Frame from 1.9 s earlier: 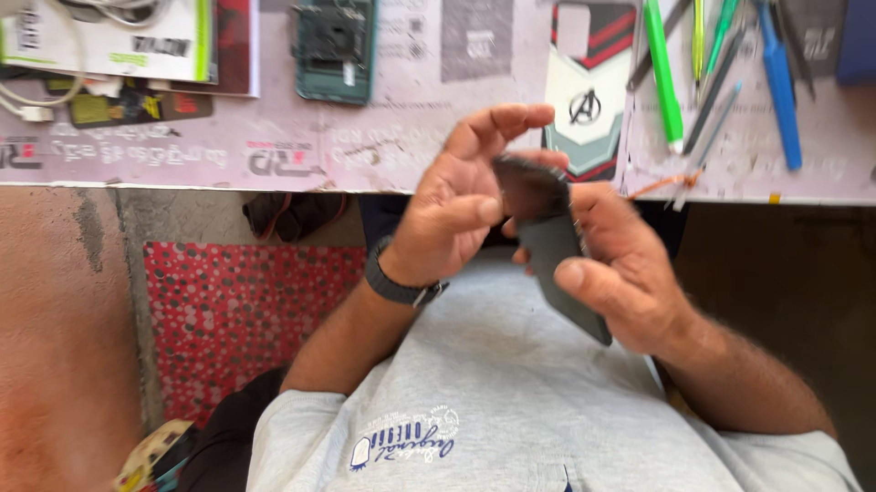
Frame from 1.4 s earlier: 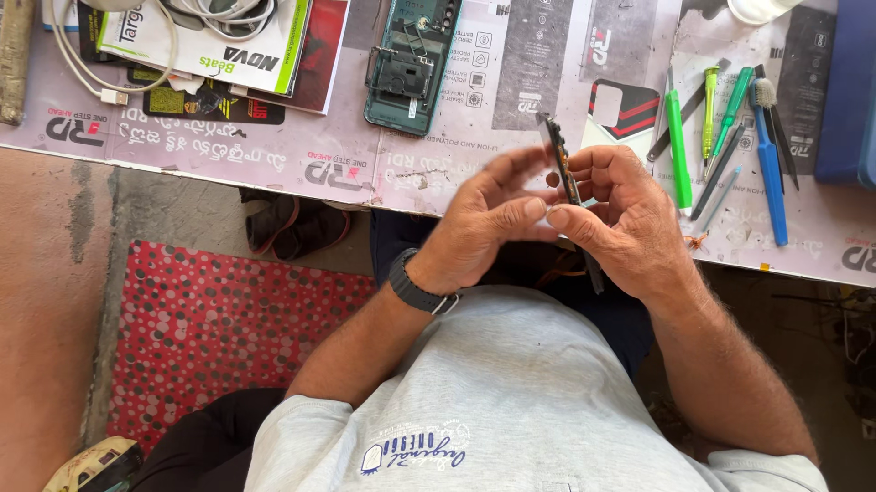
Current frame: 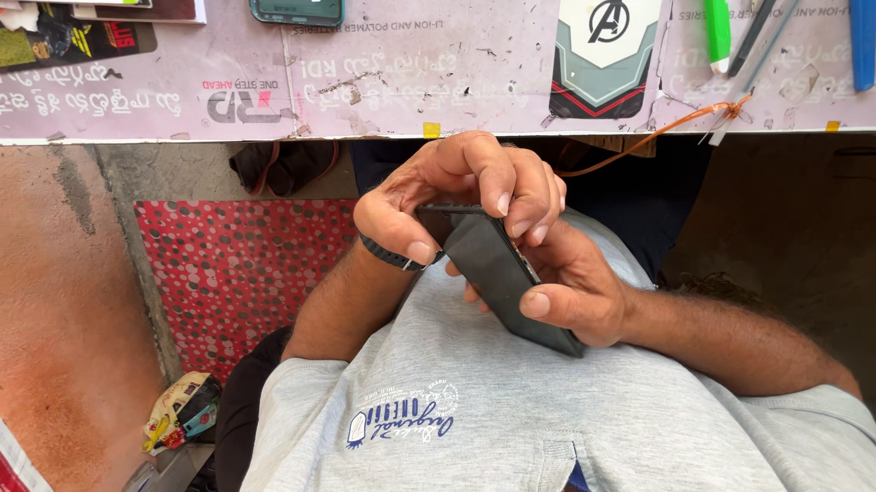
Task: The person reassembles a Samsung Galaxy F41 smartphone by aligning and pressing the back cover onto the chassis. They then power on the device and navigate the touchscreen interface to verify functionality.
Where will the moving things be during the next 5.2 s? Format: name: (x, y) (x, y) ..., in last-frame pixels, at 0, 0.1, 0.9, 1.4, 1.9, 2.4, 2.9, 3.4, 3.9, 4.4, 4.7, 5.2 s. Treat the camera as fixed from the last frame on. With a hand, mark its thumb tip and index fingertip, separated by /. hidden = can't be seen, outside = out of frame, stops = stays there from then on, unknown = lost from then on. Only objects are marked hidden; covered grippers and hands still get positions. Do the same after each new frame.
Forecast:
black Samsung Galaxy F41 smartphone: (498, 276) (495, 275) (500, 239) (559, 158) (594, 78) (607, 63) (619, 43) (624, 41) (623, 40) (620, 38) stops
left hand: (420, 254)/(486, 217) (424, 251)/(490, 214) (410, 168)/(476, 158) (465, 70)/(551, 44) outside outside outside outside outside outside outside outside
right hand: (526, 300)/(475, 254) (523, 297)/(471, 254) (523, 283)/(527, 239) (584, 199)/(583, 165) (608, 142)/(616, 114) (624, 127)/(626, 102) (633, 104)/(634, 76) (637, 102)/(633, 77) (635, 101)/(631, 77) (636, 95)/(634, 64) (628, 100)/(632, 65) (620, 105)/(630, 76)

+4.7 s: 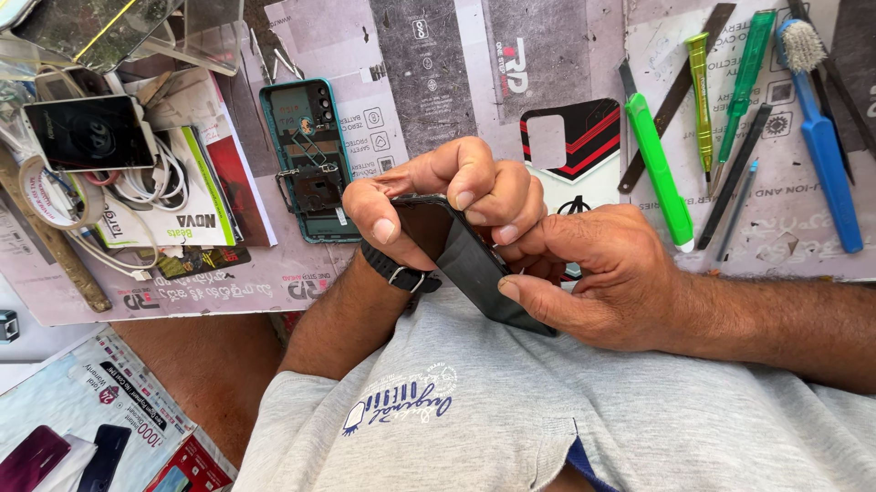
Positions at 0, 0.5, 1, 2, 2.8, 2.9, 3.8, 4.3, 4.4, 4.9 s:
left hand: (381, 228)/(447, 206) (386, 228)/(449, 201) (382, 225)/(437, 210) (387, 242)/(442, 226) (395, 248)/(453, 225) (397, 247)/(455, 224) (389, 241)/(447, 223) (388, 237)/(444, 224) (387, 237)/(444, 224) (395, 234)/(450, 221)
right hand: (510, 286)/(511, 257) (510, 284)/(516, 259) (504, 295)/(503, 260) (507, 267)/(510, 261) (512, 271)/(518, 266) (512, 272)/(515, 261) (510, 270)/(514, 263) (508, 278)/(516, 272) (507, 275)/(517, 269) (510, 268)/(514, 266)

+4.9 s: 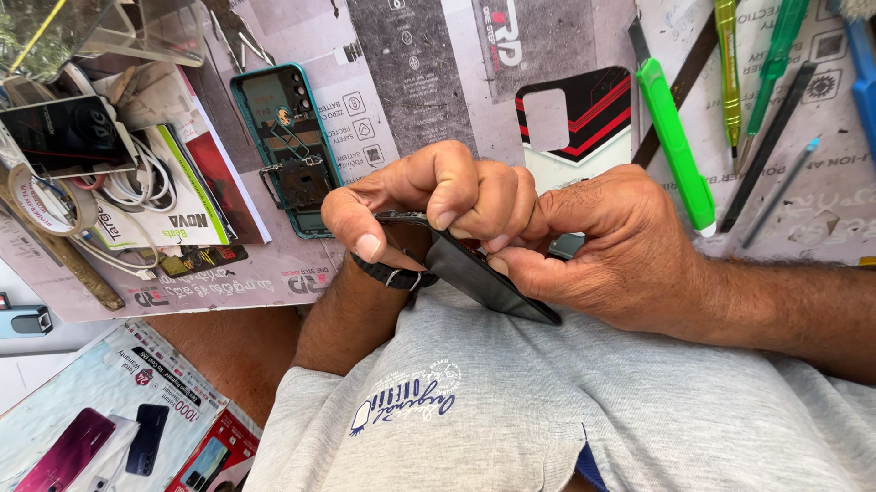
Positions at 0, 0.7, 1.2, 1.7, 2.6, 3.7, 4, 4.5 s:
black Samsung Galaxy F41 smartphone: (467, 269) (463, 269) (463, 267) (458, 262) (441, 259) (426, 278) (424, 276) (441, 259)
left hand: (366, 243)/(429, 225) (364, 240)/(426, 219) (361, 237)/(426, 216) (357, 234)/(423, 209) (333, 238)/(411, 210) (318, 257)/(395, 232) (322, 259)/(401, 231) (332, 251)/(417, 211)
right hand: (506, 264)/(511, 260) (506, 259)/(522, 260) (508, 257)/(516, 253) (512, 243)/(510, 233) (512, 233)/(509, 227) (533, 244)/(501, 237) (496, 312)/(492, 239) (500, 283)/(522, 266)

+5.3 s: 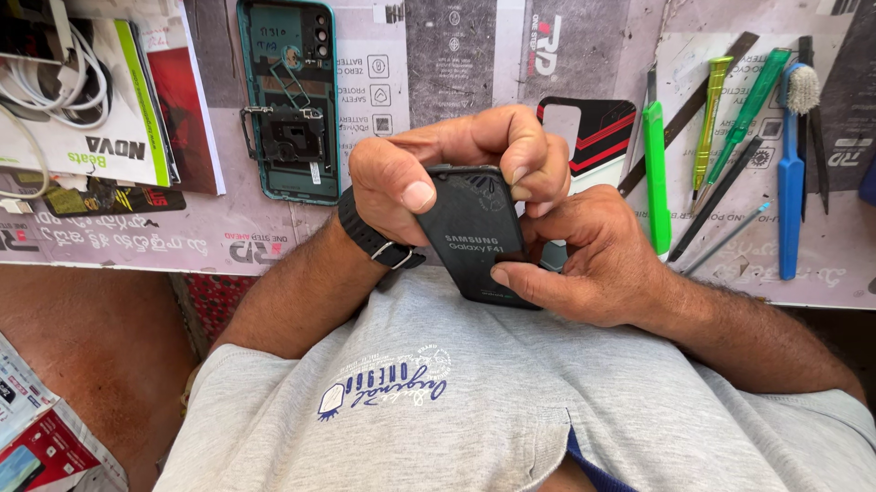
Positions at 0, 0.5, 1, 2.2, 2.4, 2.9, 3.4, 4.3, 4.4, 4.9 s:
black Samsung Galaxy F41 smartphone: (478, 238) (479, 229) (474, 236) (468, 225) (467, 220) (464, 204) stops
left hand: (415, 198)/(493, 181) (429, 189)/(514, 171) (418, 199)/(506, 174) (404, 193)/(495, 161) (403, 185)/(491, 160) (401, 174)/(491, 144) (409, 172)/(497, 148) (405, 180)/(496, 142) (406, 181)/(495, 144) (412, 176)/(498, 141)
right hand: (507, 276)/(523, 269) (511, 262)/(522, 255) (511, 263)/(514, 256) (509, 246)/(506, 228) (508, 244)/(509, 229) (508, 260)/(501, 217) stops

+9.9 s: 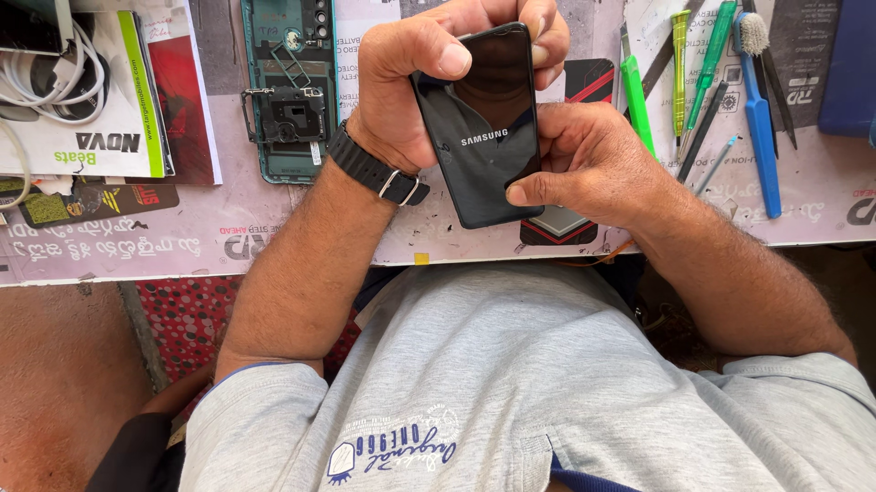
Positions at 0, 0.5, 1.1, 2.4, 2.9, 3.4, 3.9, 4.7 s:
black Samsung Galaxy F41 smartphone: (480, 128) (476, 130) (476, 130) (478, 129) (474, 130) (478, 135) (472, 122) (489, 103)
left hand: (445, 70)/(518, 47) (439, 72)/(513, 44) (439, 77)/(513, 48) (439, 74)/(514, 49) (434, 68)/(510, 43) (433, 80)/(513, 50) (427, 63)/(498, 42) (457, 30)/(532, 27)
right hand: (512, 196)/(497, 159) (509, 195)/(496, 158) (510, 196)/(497, 156) (511, 195)/(501, 155) (511, 193)/(495, 155) (513, 196)/(495, 155) (514, 188)/(504, 148) (525, 174)/(508, 120)

